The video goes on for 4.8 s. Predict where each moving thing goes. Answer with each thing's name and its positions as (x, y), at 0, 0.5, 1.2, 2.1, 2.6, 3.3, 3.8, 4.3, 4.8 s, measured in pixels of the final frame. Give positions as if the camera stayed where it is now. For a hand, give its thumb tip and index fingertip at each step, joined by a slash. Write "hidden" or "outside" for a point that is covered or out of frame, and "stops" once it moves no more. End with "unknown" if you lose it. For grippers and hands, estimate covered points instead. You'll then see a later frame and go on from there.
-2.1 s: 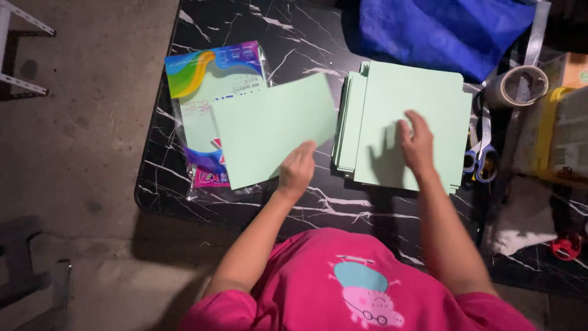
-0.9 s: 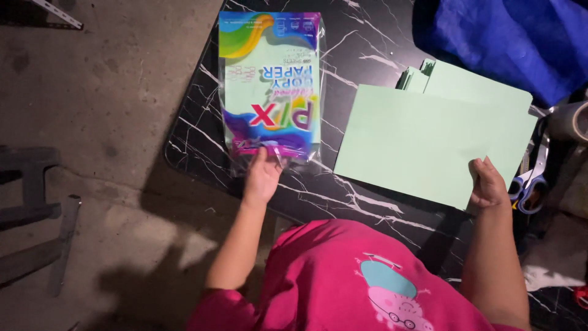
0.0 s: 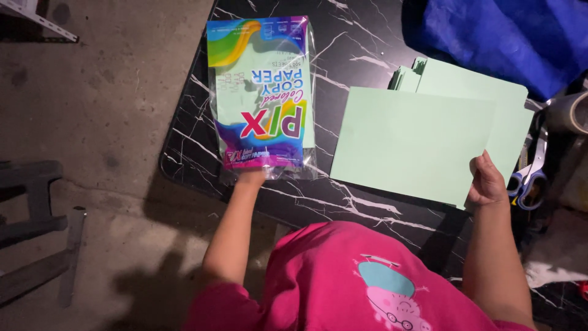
colorful PIX copy paper pack: (262, 96) (261, 98) (263, 100) (288, 102) stops
bunch of light green paper sheets: (413, 147) (410, 147) (404, 148) (401, 142) (444, 155) (390, 146) (438, 131) (457, 149) (453, 154)
light green paper sheet: hidden hidden hidden (250, 229) (343, 149) (390, 146) hidden hidden hidden
left hand: (277, 149)/(271, 135) (279, 146)/(274, 131) (275, 143)/(273, 130) (180, 263)/(218, 225) (254, 147)/(256, 137) (339, 126)/(331, 122) (360, 125)/(360, 119) (387, 134)/(386, 121) (391, 125)/(389, 113)
right hand: (479, 157)/(470, 141) (476, 155)/(469, 142) (468, 155)/(460, 139) (468, 153)/(460, 137) (457, 154)/(447, 141) (443, 155)/(439, 143) (504, 162)/(504, 150) (511, 168)/(516, 158) (495, 168)/(496, 161)

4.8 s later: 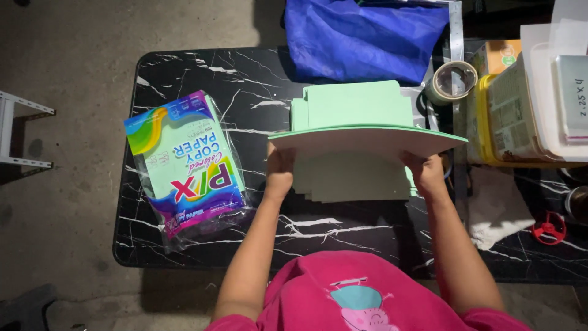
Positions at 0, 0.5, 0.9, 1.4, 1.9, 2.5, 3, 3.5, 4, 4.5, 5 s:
bunch of light green paper sheets: (360, 154) (362, 137) (421, 108) (404, 115) (362, 154) (327, 171) (335, 163) (337, 164) (336, 165) stops
left hand: (293, 149)/(288, 140) (291, 142)/(285, 135) (311, 173)/(305, 157) (313, 172)/(308, 157) (276, 153)/(292, 149) (275, 177)/(277, 167) (311, 184)/(303, 165) (317, 188)/(299, 167) (311, 182)/(297, 166) (310, 181)/(305, 168) (311, 180)/(307, 168)
right hand: (405, 153)/(405, 147) (409, 142)/(407, 140) (443, 149)/(436, 146) (430, 154)/(426, 149) (409, 157)/(407, 151) (346, 167)/(347, 158) (313, 172)/(307, 171) (314, 174)/(311, 180) (318, 172)/(313, 173) stops

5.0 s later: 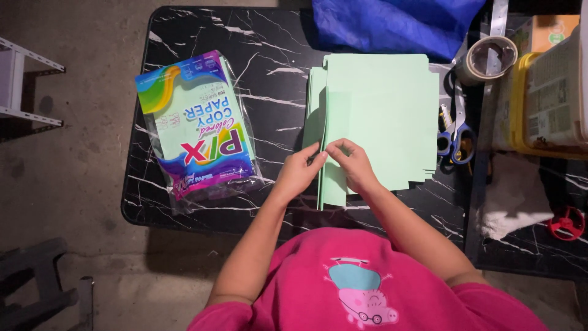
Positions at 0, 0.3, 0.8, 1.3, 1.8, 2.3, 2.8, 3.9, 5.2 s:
bunch of light green paper sheets: (349, 143) (350, 143) (344, 142) (343, 141) (342, 141) (342, 140) (343, 141) (339, 135) (336, 134)
left hand: (326, 155)/(322, 143) (324, 154)/(325, 143) (311, 153)/(316, 137) (323, 149)/(316, 144) (318, 148)/(311, 144) (322, 151)/(318, 144) (327, 153)/(321, 145) (319, 147)/(312, 133) (316, 144)/(314, 133)
right hand: (331, 147)/(328, 150) (332, 146)/(331, 149) (337, 142)/(332, 147) (337, 143)/(333, 147) (339, 142)/(337, 147) (340, 147)/(333, 143) (334, 144)/(329, 149) (335, 137)/(333, 136) (324, 138)/(322, 139)

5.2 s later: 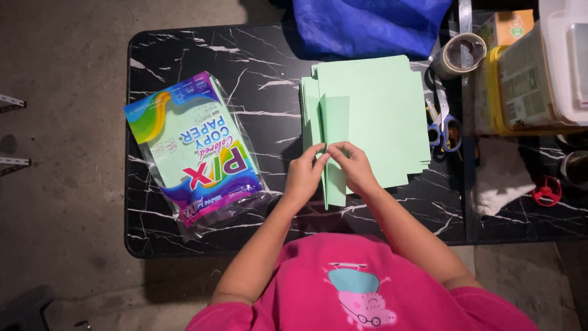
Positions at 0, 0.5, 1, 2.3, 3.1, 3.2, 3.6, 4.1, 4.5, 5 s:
right hand: (332, 148)/(328, 149) (333, 147)/(329, 149) (337, 147)/(332, 149) (339, 148)/(337, 142) (338, 145)/(332, 146) (339, 145)/(333, 147) (342, 145)/(338, 146) (347, 144)/(345, 133) (339, 149)/(334, 147) (337, 145)/(333, 146)

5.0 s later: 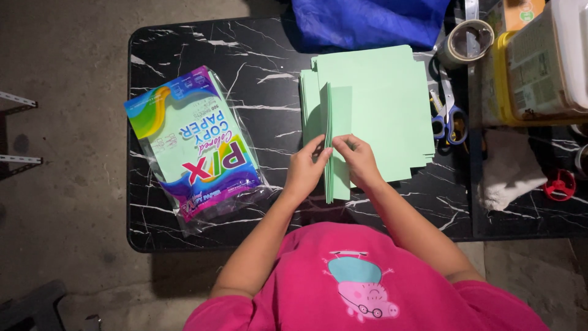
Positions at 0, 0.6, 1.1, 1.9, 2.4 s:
left hand: (330, 149)/(323, 135) (323, 148)/(323, 128) (331, 151)/(324, 143) (326, 149)/(323, 149) (333, 154)/(324, 150)
right hand: (336, 140)/(331, 141) (341, 141)/(335, 142) (342, 139)/(340, 144) (346, 144)/(341, 133) (334, 144)/(332, 147)

